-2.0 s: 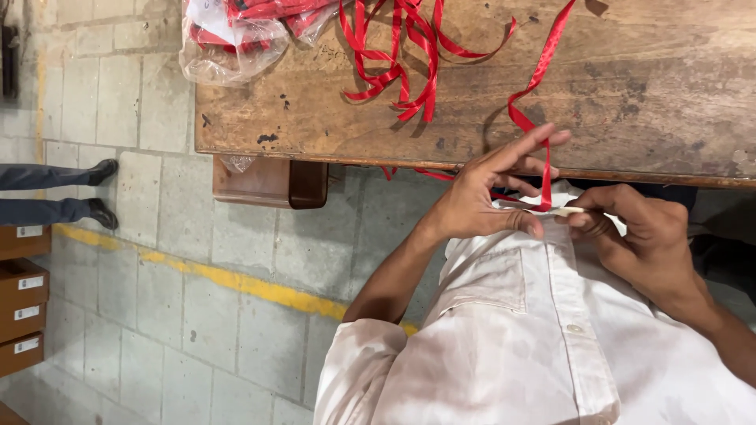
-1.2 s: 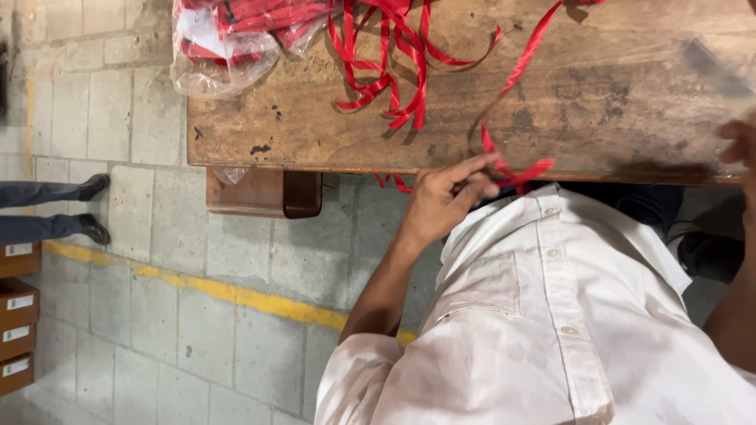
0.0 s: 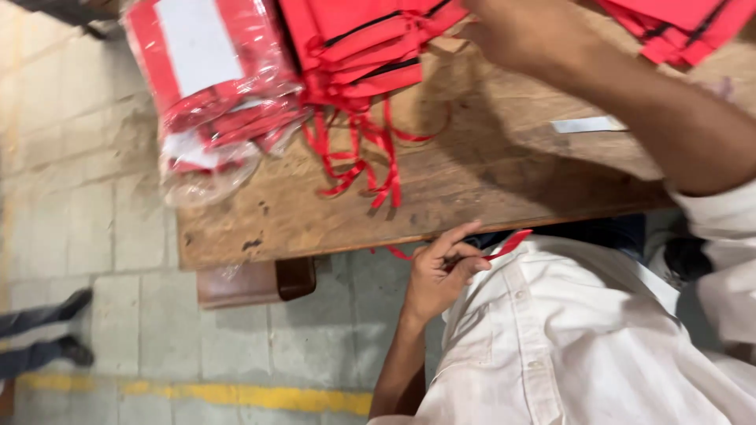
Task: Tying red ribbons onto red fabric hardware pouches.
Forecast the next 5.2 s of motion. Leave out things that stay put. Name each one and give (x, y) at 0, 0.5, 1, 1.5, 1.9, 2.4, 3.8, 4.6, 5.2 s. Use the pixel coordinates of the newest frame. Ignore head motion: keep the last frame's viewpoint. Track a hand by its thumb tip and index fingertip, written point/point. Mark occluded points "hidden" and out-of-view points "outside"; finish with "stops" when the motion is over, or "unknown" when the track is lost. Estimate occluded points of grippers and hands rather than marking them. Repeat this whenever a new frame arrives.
knife with pale handle: (593, 124) (593, 124) (621, 117) (646, 110) (666, 105) stops
red HARDWARE pouch: (667, 21) (622, 23) (497, 98) (495, 96) (495, 96) (492, 82) (493, 108) stops
long red satin ribbon: (502, 249) (538, 257) (552, 264) (542, 184) (570, 161) (556, 183) (530, 181) (526, 185) (524, 186)
short red satin ribbon: (444, 68) (428, 60) (428, 60) hidden hidden hidden hidden hidden hidden
left hand: (484, 261)/(477, 223) (513, 269)/(514, 233) (526, 277)/(530, 242) (526, 207)/(527, 190) (555, 191)/(535, 159) (531, 142)/(539, 126) (528, 171)/(534, 147) (524, 165)/(530, 152) (525, 167)/(528, 151)
right hand: (472, 36)/(470, 18) outside/(656, 1) (562, 137)/(561, 112) unknown

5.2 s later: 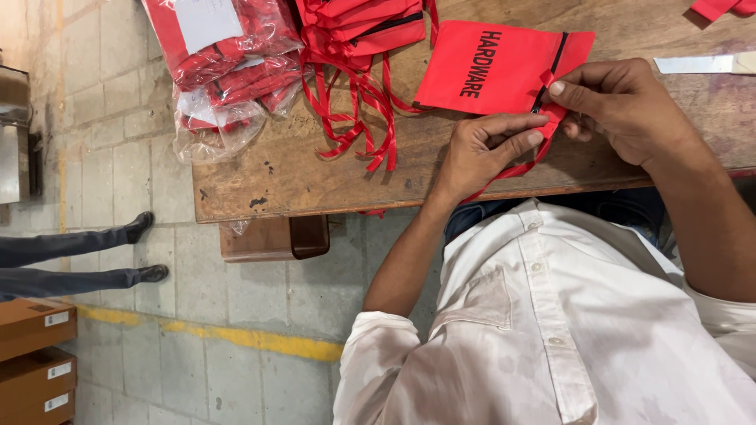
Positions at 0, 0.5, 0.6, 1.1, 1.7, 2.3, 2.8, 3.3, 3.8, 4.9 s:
long red satin ribbon: (534, 158) (553, 174) (564, 185) (559, 183) (560, 180) (566, 181) (570, 187) (554, 194) (545, 194) (538, 172)
left hand: (536, 137)/(542, 120) (531, 132)/(537, 112) (531, 131)/(537, 112) (532, 134)/(537, 115) (531, 137)/(537, 116) (530, 133)/(533, 117) (534, 154)/(537, 128) (533, 157)/(531, 136) (532, 158)/(527, 130) (522, 136)/(534, 111)
right hand: (558, 88)/(548, 97) (581, 111)/(571, 132) (578, 134)/(567, 158) (567, 136)/(559, 156) (559, 134)/(555, 152) (568, 150)/(559, 139) (577, 140)/(568, 143) (557, 160)/(553, 154) (560, 156)/(559, 136) (544, 133)/(557, 114)

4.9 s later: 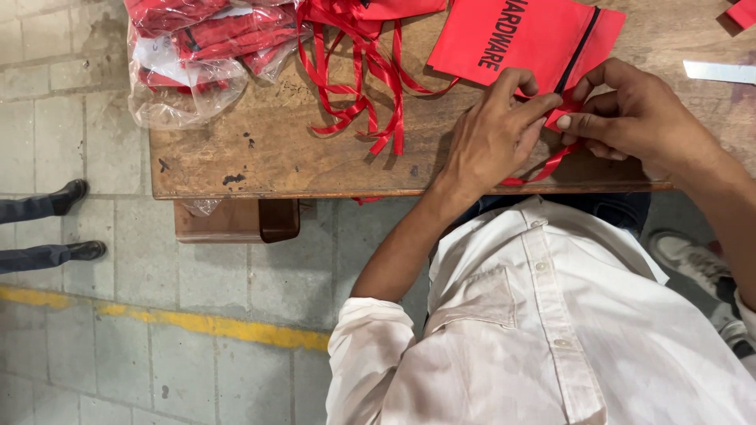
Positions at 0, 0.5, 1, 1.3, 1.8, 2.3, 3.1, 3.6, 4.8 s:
red HARDWARE pouch: (527, 41) (527, 35) (526, 30) (527, 22) (524, 23) (517, 28) (497, 34) (498, 26) (527, 16)
long red satin ribbon: (550, 163) (544, 156) (552, 165) (554, 155) (550, 155) (543, 107) (519, 128) (506, 108) (396, 176)
left hand: (538, 124)/(556, 98) (540, 117)/(550, 97) (541, 107)/(540, 92) (526, 95)/(525, 83) (564, 129)/(530, 91) (537, 131)/(533, 126) (508, 149)/(515, 146) (488, 141)/(498, 118) (518, 139)/(518, 105)
right hand: (562, 122)/(576, 103) (574, 109)/(577, 95) (553, 122)/(555, 95) (551, 118)/(556, 93) (550, 100)/(550, 78) (550, 91)/(543, 81) (534, 110)/(530, 92) (546, 128)/(527, 123) (568, 43)/(554, 60)

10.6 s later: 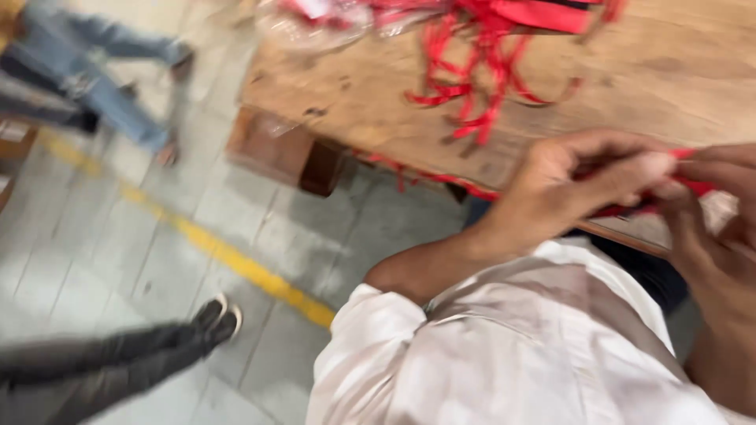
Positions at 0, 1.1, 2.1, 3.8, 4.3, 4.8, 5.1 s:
knife with pale handle: hidden hidden outside outside outside outside (743, 243)
red HARDWARE pouch: (673, 177) (686, 161) (691, 167) hidden hidden hidden hidden
long red satin ribbon: (482, 192) (485, 198) (677, 188) (625, 144) (603, 162) (639, 178) (621, 190)
left hand: (646, 167)/(662, 170) (635, 176)/(653, 182) (647, 182)/(658, 186) (581, 219)/(578, 199) (537, 251)/(533, 237) (579, 279)/(593, 255) (577, 286)/(564, 237)

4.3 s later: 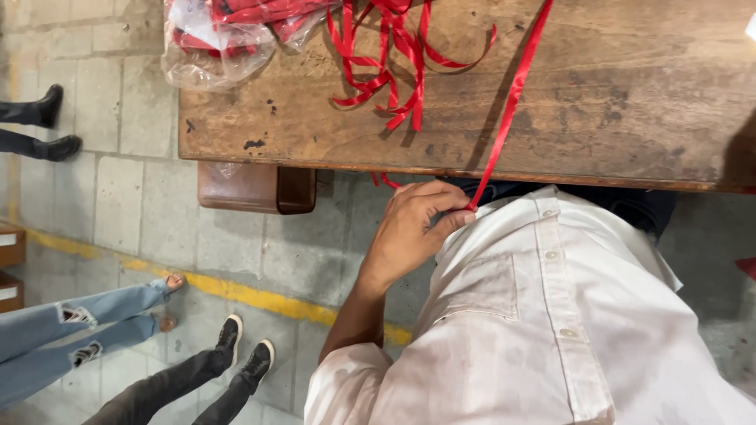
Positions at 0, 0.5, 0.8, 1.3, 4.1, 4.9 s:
knife with pale handle: (751, 26) (675, 120) (538, 235) (523, 252) (692, 92) (692, 92)
long red satin ribbon: (510, 109) (540, 120) (534, 133) (529, 137) (492, 194) (551, 197)
left hand: (473, 218)/(468, 204) (512, 238)/(520, 210) (520, 241)/(493, 197) (514, 223)/(451, 152) (487, 213)/(472, 174) (540, 218)/(533, 169)

